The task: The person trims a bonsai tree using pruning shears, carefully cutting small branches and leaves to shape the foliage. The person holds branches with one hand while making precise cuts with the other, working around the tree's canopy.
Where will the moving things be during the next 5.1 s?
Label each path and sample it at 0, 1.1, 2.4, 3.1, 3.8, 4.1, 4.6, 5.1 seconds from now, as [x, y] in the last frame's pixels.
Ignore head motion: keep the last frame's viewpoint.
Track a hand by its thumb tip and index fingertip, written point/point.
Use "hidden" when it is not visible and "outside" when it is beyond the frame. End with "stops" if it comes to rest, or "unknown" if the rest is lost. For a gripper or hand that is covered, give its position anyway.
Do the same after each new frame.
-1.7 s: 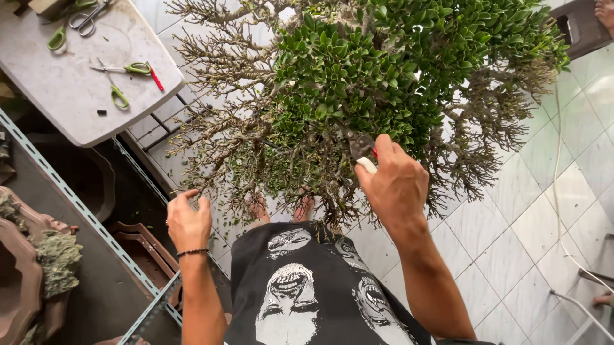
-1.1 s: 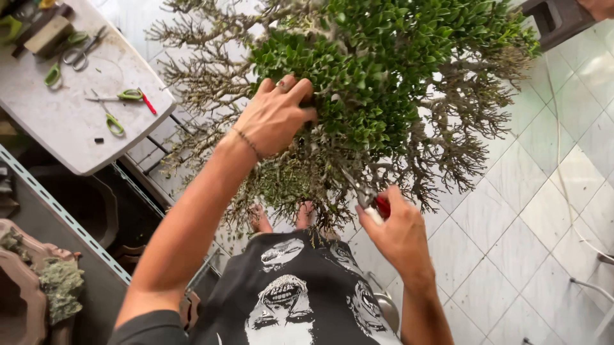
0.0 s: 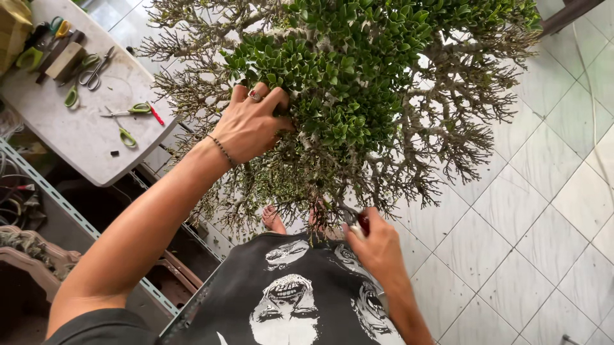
pruning shears with red and white handles: [357, 220] [317, 177] [328, 139] [331, 126] [335, 110] [344, 191] [330, 194] [315, 114]
left hand: [275, 138]/[292, 129] [267, 109]/[267, 107] [235, 156]/[243, 143] [173, 234]/[180, 224] [190, 208]/[185, 193] [232, 165]/[237, 151] [268, 128]/[268, 116] [264, 135]/[264, 131]
right hand: [342, 225]/[357, 222] [308, 179]/[315, 172] [338, 150]/[342, 127] [292, 115]/[301, 136] [316, 127]/[337, 102] [342, 196]/[328, 182] [340, 196]/[319, 205] [319, 128]/[319, 96]

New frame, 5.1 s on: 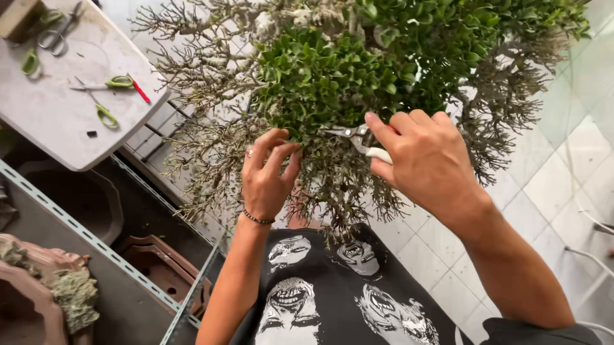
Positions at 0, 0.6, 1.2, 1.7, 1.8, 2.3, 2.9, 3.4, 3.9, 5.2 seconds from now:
pruning shears with red and white handles: [365, 140] [355, 139] [354, 138] [335, 133] [334, 132] [326, 126] [306, 125] [347, 199] [338, 198] [340, 185]
left hand: [297, 150]/[298, 148] [294, 151]/[294, 149] [299, 153]/[297, 149] [292, 155]/[297, 152] [291, 155]/[298, 151] [288, 159]/[296, 153] [287, 157]/[295, 151] [299, 136]/[290, 116] [303, 148]/[293, 116] [301, 145]/[292, 111]
right hand: [368, 156]/[373, 120] [363, 150]/[363, 118] [359, 160]/[359, 114] [339, 150]/[350, 115] [337, 153]/[350, 120] [335, 128]/[342, 112] [334, 116]/[344, 138] [340, 203]/[352, 171] [333, 201]/[349, 176] [333, 189]/[331, 182]

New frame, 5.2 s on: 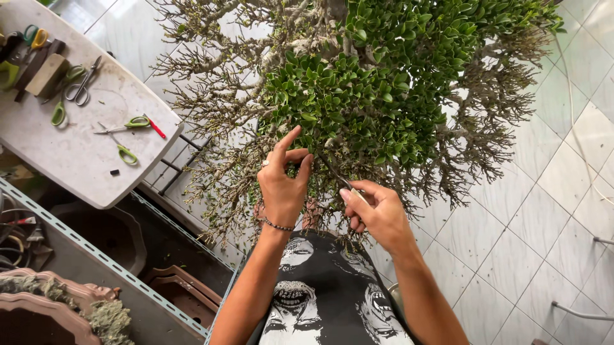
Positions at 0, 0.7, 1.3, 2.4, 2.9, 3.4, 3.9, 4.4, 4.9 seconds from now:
pruning shears with red and white handles: [349, 188] [329, 192] [329, 190] [333, 194] [398, 194] [366, 190] [359, 170] [352, 174] [344, 179]
left hand: [309, 156]/[297, 127] [305, 148]/[302, 138] [303, 147]/[301, 137] [300, 148]/[298, 138] [193, 243]/[201, 235] [280, 179]/[283, 163] [276, 210]/[281, 202] [214, 212]/[217, 203] [241, 220]/[241, 212]
right hand: [344, 192]/[341, 187] [338, 190]/[322, 191] [339, 185]/[321, 192] [331, 197]/[323, 203] [391, 208]/[405, 180] [361, 194]/[361, 195] [350, 173]/[362, 173] [344, 175]/[365, 179] [337, 181]/[360, 165]

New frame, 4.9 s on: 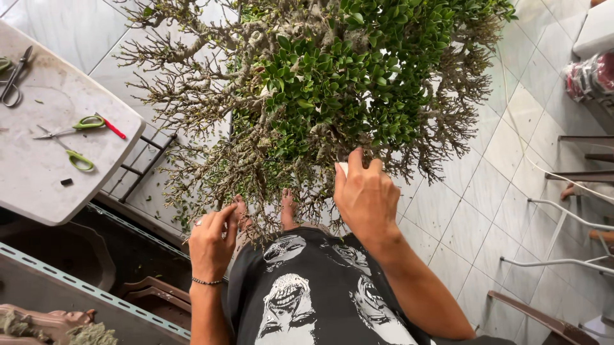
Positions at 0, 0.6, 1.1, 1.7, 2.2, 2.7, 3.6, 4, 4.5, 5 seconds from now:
pruning shears with red and white handles: [343, 163] [371, 135] [354, 120] [368, 155] [367, 148] [373, 141] [371, 136] [372, 134] [366, 131] [381, 134]
left hand: [235, 216]/[234, 208] [233, 215]/[238, 207] [234, 229]/[237, 220] [321, 125]/[316, 114] [318, 130]/[318, 118] [318, 132]/[317, 118] [318, 133]/[327, 124] [316, 135]/[329, 128] [313, 134]/[328, 127] [306, 134]/[319, 131]
right hand: [337, 166]/[357, 148] [369, 146]/[381, 135] [353, 122]/[375, 124] [364, 164]/[378, 139] [364, 155]/[371, 134] [371, 147]/[376, 138] [372, 143]/[374, 127] [370, 141]/[376, 127] [367, 137]/[373, 127] [380, 136]/[383, 145]

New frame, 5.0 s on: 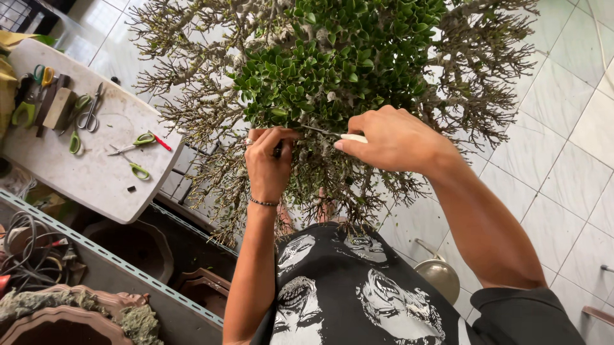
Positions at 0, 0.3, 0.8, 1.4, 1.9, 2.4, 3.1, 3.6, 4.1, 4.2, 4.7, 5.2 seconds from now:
pruning shears with red and white handles: [346, 137] [342, 136] [343, 146] [340, 152] [333, 159] [330, 162] [379, 200] [414, 172] [411, 185] [408, 182] [396, 175] [394, 178]
left hand: [288, 140]/[298, 137] [288, 140]/[296, 138] [289, 140]/[296, 136] [282, 134]/[288, 128] [292, 134]/[295, 126] [293, 132]/[295, 128] [190, 254]/[191, 250] [265, 188]/[261, 177] [364, 148]/[372, 143] [362, 148]/[374, 140] [360, 139]/[365, 129] [358, 140]/[369, 128]
right hand: [341, 140]/[354, 148] [338, 135]/[355, 146] [339, 149]/[355, 159] [337, 156]/[348, 168] [330, 164]/[340, 167] [323, 165]/[328, 169] [377, 212]/[366, 202] [409, 185]/[406, 168] [404, 189]/[414, 171] [399, 189]/[416, 167] [384, 180]/[405, 156] [384, 178]/[395, 161]

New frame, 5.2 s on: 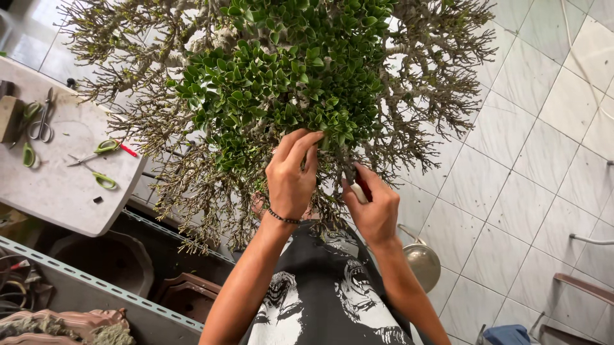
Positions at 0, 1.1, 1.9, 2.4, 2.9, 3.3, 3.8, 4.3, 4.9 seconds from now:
pruning shears with red and white handles: [354, 181] [355, 180] [350, 186] [343, 185] [348, 191] [347, 183] [347, 184] [342, 181] [339, 187]
left hand: [313, 145]/[321, 133] [312, 145]/[315, 132] [314, 146]/[318, 133] [315, 146]/[319, 132] [310, 144]/[313, 132] [309, 143]/[313, 131] [309, 142]/[314, 131] [308, 143]/[313, 133] [320, 165]/[327, 175]
right hand: [344, 182]/[355, 163] [356, 187]/[351, 194] [351, 189]/[342, 195] [341, 187]/[335, 191] [348, 192]/[341, 197] [346, 185]/[340, 189] [345, 186]/[340, 193] [343, 185]/[339, 191] [338, 186]/[334, 196]

